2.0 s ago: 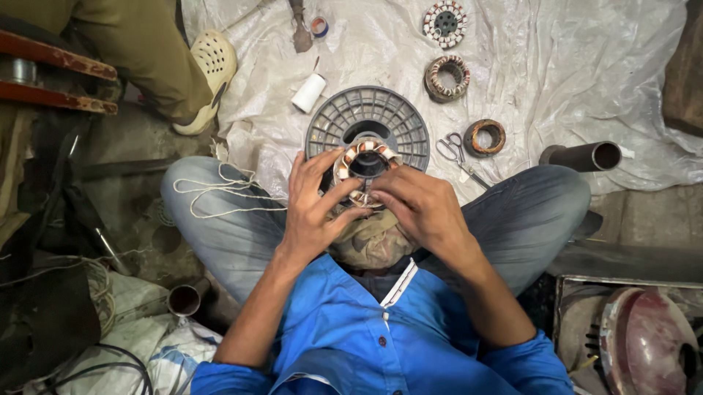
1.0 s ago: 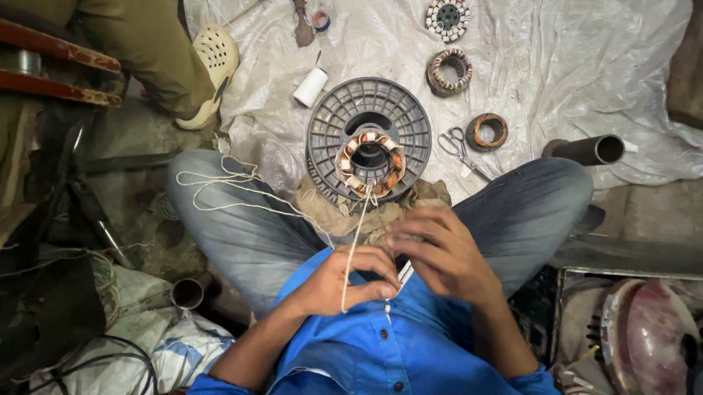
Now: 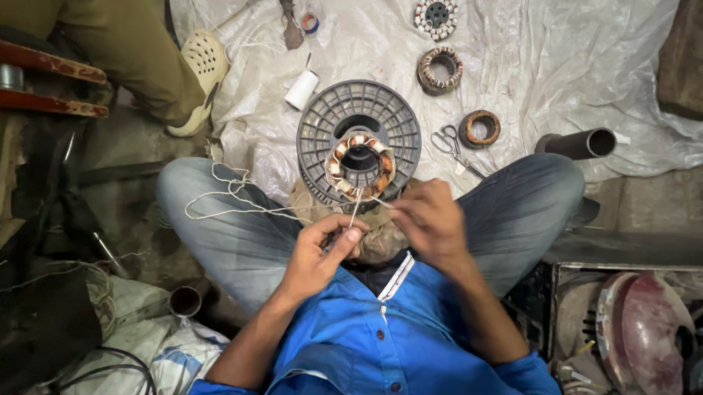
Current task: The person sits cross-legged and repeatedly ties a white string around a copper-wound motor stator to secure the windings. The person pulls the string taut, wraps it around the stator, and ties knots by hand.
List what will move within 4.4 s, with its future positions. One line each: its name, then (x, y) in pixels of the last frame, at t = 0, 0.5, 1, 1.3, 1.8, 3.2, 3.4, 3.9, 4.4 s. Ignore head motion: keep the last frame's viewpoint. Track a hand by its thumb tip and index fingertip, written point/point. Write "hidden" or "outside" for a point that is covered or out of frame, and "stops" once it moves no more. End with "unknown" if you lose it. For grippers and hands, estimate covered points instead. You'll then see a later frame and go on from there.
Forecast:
white string: (358, 200) (355, 202) (392, 194) (360, 204) (359, 206) (402, 190) (419, 185) (419, 192) (410, 192)
left hand: (356, 233)/(365, 229) (354, 226)/(358, 222) (354, 224)/(357, 217) (358, 225)/(361, 216) (357, 225)/(363, 217) (352, 225)/(356, 218) (351, 227)/(356, 220) (351, 224)/(354, 217) (357, 228)/(361, 223)
right hand: (394, 216)/(400, 206) (410, 217)/(419, 195) (568, 146)/(580, 144) (389, 209)/(396, 199) (382, 212)/(392, 197) (570, 153)/(595, 141) (605, 161)/(610, 146) (602, 156)/(597, 161) (563, 150)/(583, 135)

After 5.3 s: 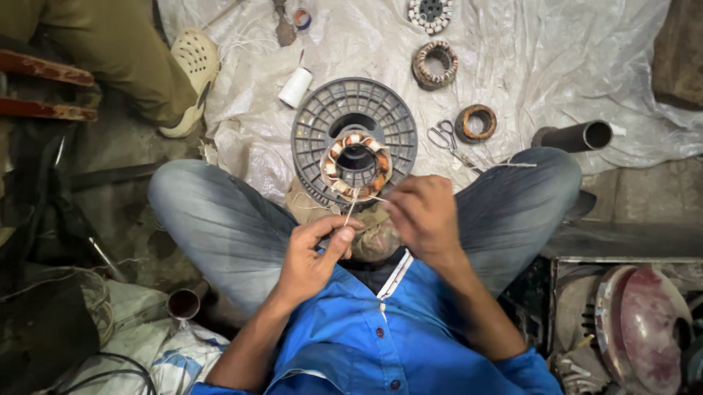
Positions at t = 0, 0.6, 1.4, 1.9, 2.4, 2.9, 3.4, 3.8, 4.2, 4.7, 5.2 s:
white string: (358, 201) (356, 207) (358, 215) (376, 197) (354, 227) (360, 173) (356, 166) (353, 154) (353, 152) (355, 151) (360, 160)
left hand: (350, 229)/(359, 225) (355, 243)/(362, 234) (359, 260)/(366, 251) (358, 284)/(366, 273) (359, 268)/(372, 260) (331, 124)/(322, 106) (348, 207)/(346, 181) (354, 203)/(348, 183) (355, 198)/(346, 183) (362, 210)/(354, 187) (352, 207)/(355, 185)
right hand: (388, 207)/(394, 200) (386, 218)/(398, 193) (380, 221)/(390, 205) (519, 171)/(529, 177) (357, 238)/(353, 217) (367, 218)/(372, 213) (357, 213)/(363, 208) (362, 180)/(360, 174) (359, 178)/(363, 170) (371, 175)/(377, 162) (371, 207)/(380, 202)

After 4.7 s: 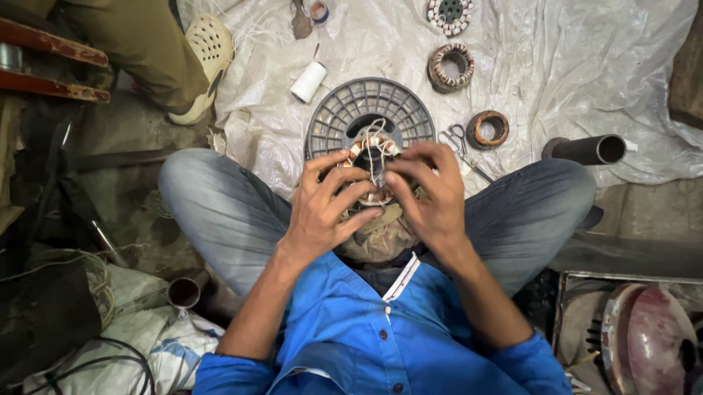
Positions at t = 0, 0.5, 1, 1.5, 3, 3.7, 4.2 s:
white string: (373, 154) (377, 162) (501, 196) (488, 190) (423, 241) (376, 196) (286, 188)
left hand: (377, 213)/(370, 190) (367, 209)/(372, 188) (367, 208)/(370, 188) (368, 208)/(371, 187) (383, 264)/(379, 230) (331, 247)/(309, 213) (87, 201)/(100, 194)
right hand: (388, 179)/(396, 166) (385, 210)/(394, 207) (633, 204)/(660, 183) (380, 230)/(379, 219) (449, 249)/(449, 245) (419, 222)/(422, 218) (472, 169)/(479, 162)

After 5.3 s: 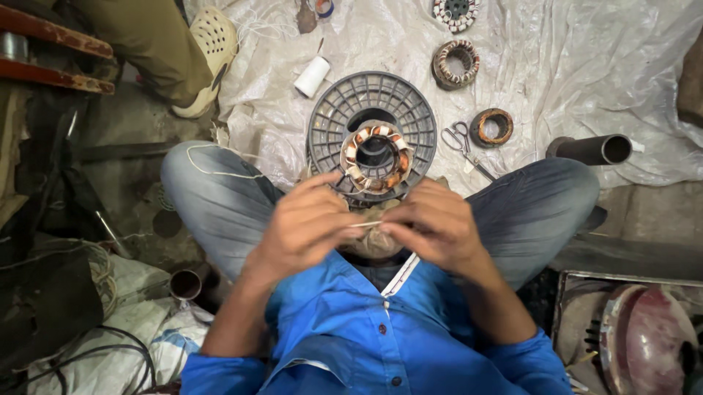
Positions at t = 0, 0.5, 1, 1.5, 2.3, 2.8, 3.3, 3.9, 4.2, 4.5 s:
white string: (357, 225) (331, 172) (304, 184) (303, 198) (258, 186) (242, 184) stops
left hand: (347, 227)/(349, 220) (341, 229)/(326, 194) (223, 176)/(186, 164) (266, 192)/(270, 186) (339, 258)/(337, 245) (366, 224)/(358, 189) (369, 224)/(368, 210) (362, 206)/(359, 191) (372, 206)/(367, 190) (370, 203)/(364, 157)
right hand: (383, 228)/(390, 216) (399, 224)/(401, 214) (438, 189)/(442, 183) (413, 203)/(414, 195) (466, 180)/(465, 178) (410, 224)/(417, 215) (400, 216)/(406, 206) (400, 208)/(405, 198) (413, 203)/(413, 193) (431, 179)/(437, 171)

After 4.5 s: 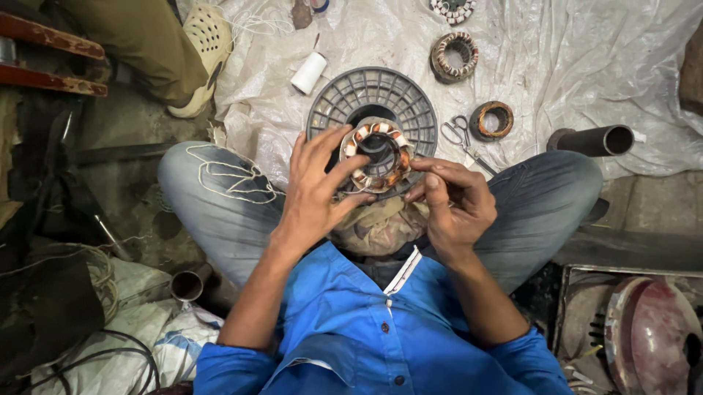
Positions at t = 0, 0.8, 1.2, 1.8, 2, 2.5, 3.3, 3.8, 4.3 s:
white string: (239, 180) (238, 172) (237, 172) (239, 179) (238, 180) (345, 236) (360, 199) (412, 180) (390, 181)
left hand: (371, 202)/(364, 156) (365, 195)/(363, 171) (364, 196)/(363, 171) (368, 204)/(365, 196) (370, 224)/(362, 216) (380, 308)/(383, 299) (359, 220)/(372, 220) (352, 216)/(363, 216) (354, 212)/(362, 211)
right hand: (432, 177)/(439, 169) (413, 179)/(419, 172) (404, 179)/(405, 170) (393, 183)/(397, 167) (405, 204)/(406, 190) (402, 256)/(376, 239) (406, 203)/(419, 182) (658, 141)/(667, 148) (453, 191)/(459, 187)

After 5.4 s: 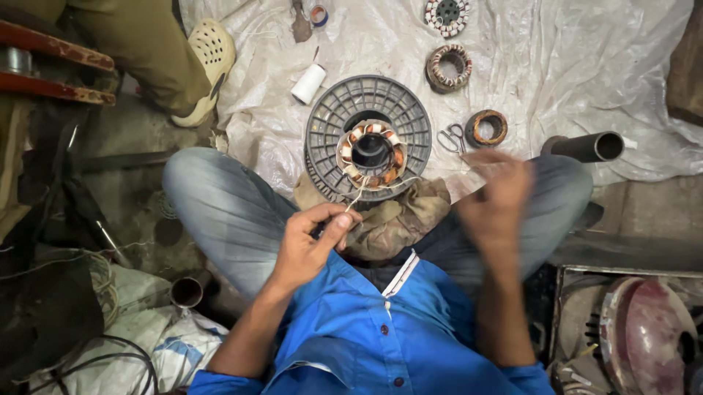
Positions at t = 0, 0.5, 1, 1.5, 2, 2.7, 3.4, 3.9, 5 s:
white string: (390, 187) (426, 179) (377, 185) (362, 195) (358, 167) (377, 169) (373, 177) (375, 161) (376, 143)
left hand: (345, 217)/(356, 220) (340, 217)/(352, 218) (342, 219)/(353, 220) (347, 223)/(361, 225) (348, 171)/(350, 138) (362, 185)/(360, 169) (358, 193)/(366, 175) stops
right hand: (461, 185)/(470, 165) (608, 152)/(612, 158) (440, 194)/(445, 193) (381, 222)/(381, 208) (364, 212)/(367, 208) (376, 209)/(381, 202) (372, 216)/(376, 212) (380, 184)/(384, 182) (376, 161)/(382, 153)

